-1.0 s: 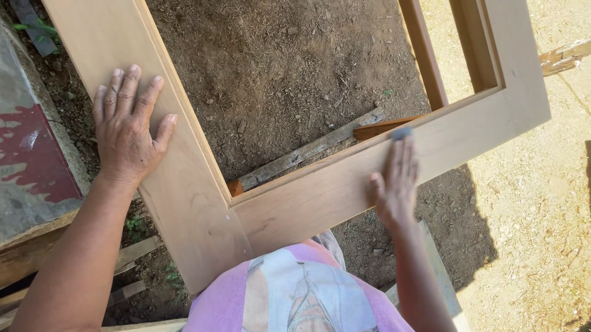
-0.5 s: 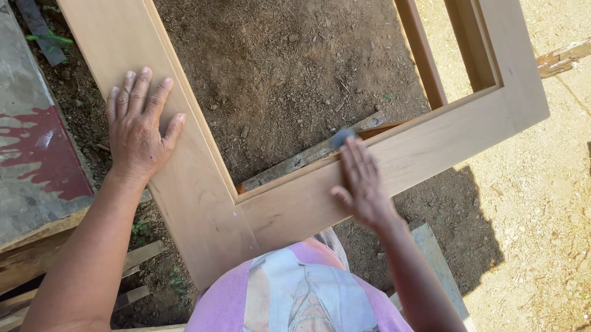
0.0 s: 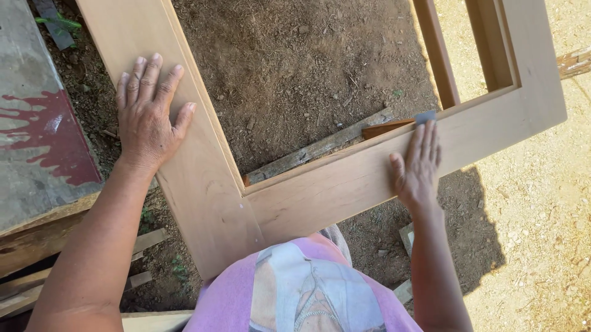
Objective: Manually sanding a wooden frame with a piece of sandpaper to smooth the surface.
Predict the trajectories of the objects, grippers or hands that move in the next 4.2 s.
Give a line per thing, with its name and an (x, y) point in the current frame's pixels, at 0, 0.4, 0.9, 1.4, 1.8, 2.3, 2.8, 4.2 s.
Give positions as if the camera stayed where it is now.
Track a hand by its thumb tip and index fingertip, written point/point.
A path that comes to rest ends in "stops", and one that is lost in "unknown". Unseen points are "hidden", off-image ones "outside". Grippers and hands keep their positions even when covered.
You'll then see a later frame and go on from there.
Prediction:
small gray sandpaper piece: (426, 121) (333, 163) (463, 111) (462, 115) (462, 118) (495, 119) hidden (546, 98)
left hand: (191, 106)/(177, 67) (193, 106)/(178, 66) (189, 103)/(165, 64) (182, 194)/(136, 183) (220, 212)/(180, 209) (213, 210)/(179, 210) (211, 211)/(179, 210) (212, 216)/(181, 215)
right hand: (396, 154)/(426, 125) (312, 217)/(327, 167) (442, 148)/(459, 115) (545, 100)/(549, 93) (437, 156)/(458, 125) (473, 156)/(494, 123) (546, 116)/(549, 104) (518, 124)/(534, 100)

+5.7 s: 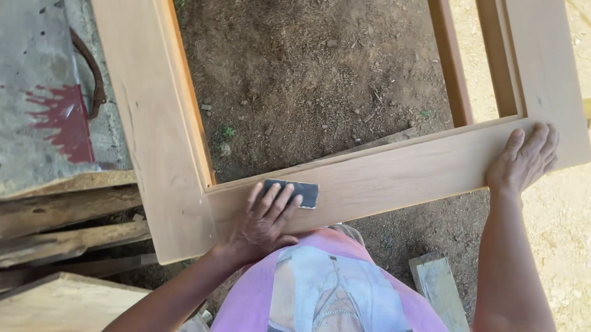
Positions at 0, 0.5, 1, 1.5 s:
small gray sandpaper piece: (292, 194) (428, 147) (455, 142) (422, 150)
left hand: (300, 242)/(295, 197) (421, 190)/(435, 147) (440, 176)/(457, 139) (404, 153)/(412, 144)

